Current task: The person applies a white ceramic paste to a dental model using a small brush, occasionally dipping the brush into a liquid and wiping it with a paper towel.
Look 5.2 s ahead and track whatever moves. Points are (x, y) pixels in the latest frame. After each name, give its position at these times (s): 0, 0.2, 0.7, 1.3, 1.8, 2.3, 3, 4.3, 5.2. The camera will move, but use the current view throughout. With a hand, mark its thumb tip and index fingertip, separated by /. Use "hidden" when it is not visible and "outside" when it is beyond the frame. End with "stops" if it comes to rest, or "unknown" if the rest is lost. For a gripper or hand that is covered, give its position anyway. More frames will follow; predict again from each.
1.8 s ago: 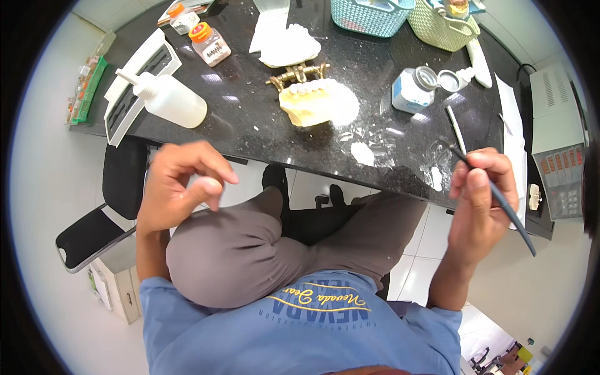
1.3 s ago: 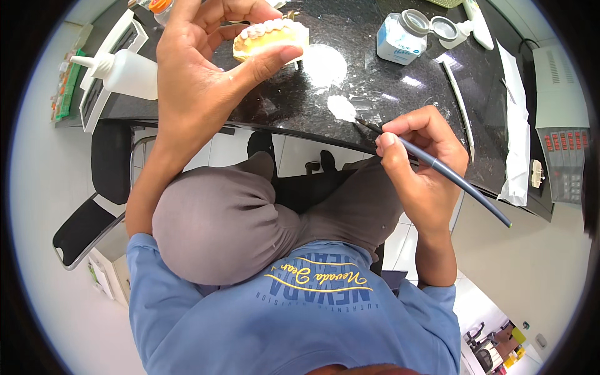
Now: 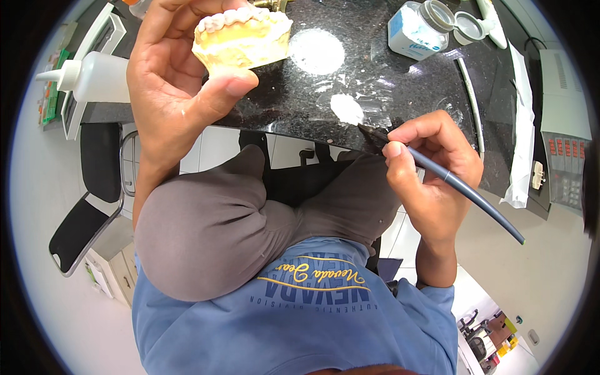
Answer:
dark blue fine-tipped brush: (446, 175) (446, 175) (432, 173) (339, 133) (320, 129) (322, 129) (319, 131) (316, 133) (322, 132)
yellow dental model on brass articulator: (242, 39) (242, 40) (242, 48) (249, 49) (245, 52) (245, 52) (243, 54) stops
left hand: (307, 102)/outside (301, 101)/outside (262, 91)/outside (259, 89)/(244, 3) (258, 89)/(250, 13) (257, 87)/(248, 16) (253, 88)/(245, 16) stops
right hand: (392, 146)/(399, 139) (391, 144)/(397, 139) (384, 148)/(394, 132) (290, 90)/(323, 63) (275, 84)/(301, 62) (275, 85)/(301, 64) (271, 88)/(296, 66) (270, 91)/(293, 68) (275, 89)/(300, 67)

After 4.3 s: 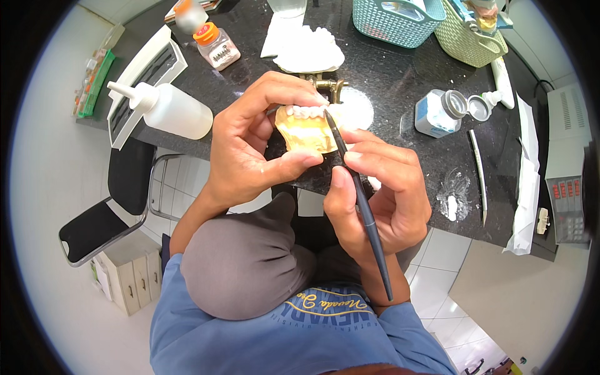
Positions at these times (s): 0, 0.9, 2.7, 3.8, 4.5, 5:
dark blue fine-tipped brush: (363, 202) (366, 201) (365, 202) (362, 202) (436, 241) (440, 242)
left hand: (320, 162)/(316, 100) (319, 163)/(315, 99) (320, 164)/(316, 101) (322, 165)/(315, 100) (316, 156)/(308, 92) (318, 156)/(309, 87)
right hand: (331, 165)/(354, 155) (335, 164)/(358, 154) (334, 164)/(357, 153) (331, 167)/(354, 157) (403, 208)/(413, 203) (404, 205)/(411, 208)

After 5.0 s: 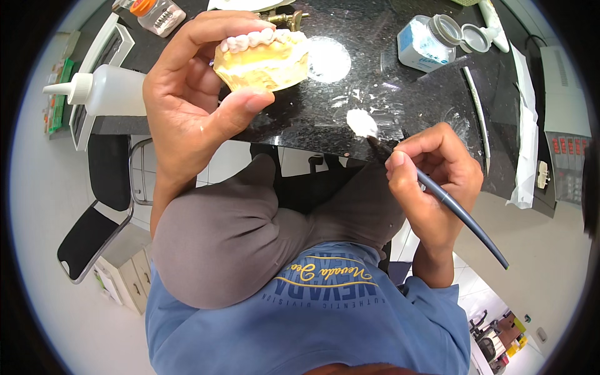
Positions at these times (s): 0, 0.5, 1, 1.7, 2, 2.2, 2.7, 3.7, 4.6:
dark blue fine-tipped brush: (442, 197) (438, 191) (350, 155) (351, 150) (347, 152) (345, 153) stops
yellow dental model on brass articulator: (262, 60) (257, 63) (254, 67) (254, 67) (253, 68) (252, 68) (252, 69) (252, 69) hidden
left hand: (270, 100)/(252, 23) (276, 102)/(256, 29) (277, 105)/(261, 32) (277, 106)/(262, 31) unknown
right hand: (395, 154)/(404, 156) (390, 151)/(399, 152) (298, 106)/(325, 81) (294, 99)/(319, 78) (294, 102)/(316, 82) (293, 103)/(315, 84) (291, 103)/(313, 83) (295, 101)/(313, 84) (288, 97)/(310, 80)

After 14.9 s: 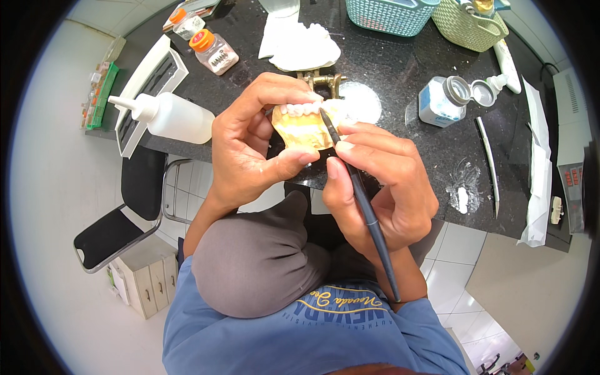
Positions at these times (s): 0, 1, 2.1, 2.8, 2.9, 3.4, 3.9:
dark blue fine-tipped brush: (365, 202) (365, 201) (361, 202) (363, 200) (359, 200) (542, 220) (540, 188)
yellow dental model on brass articulator: (302, 126) (302, 126) hidden (301, 125) (301, 125) (316, 121) (306, 123)
right hand: (332, 155)/(347, 145) (334, 155)/(349, 145) (327, 155)/(344, 145) (328, 153)/(345, 144) (328, 153)/(346, 143) (561, 163)/(556, 148) (547, 159)/(550, 160)

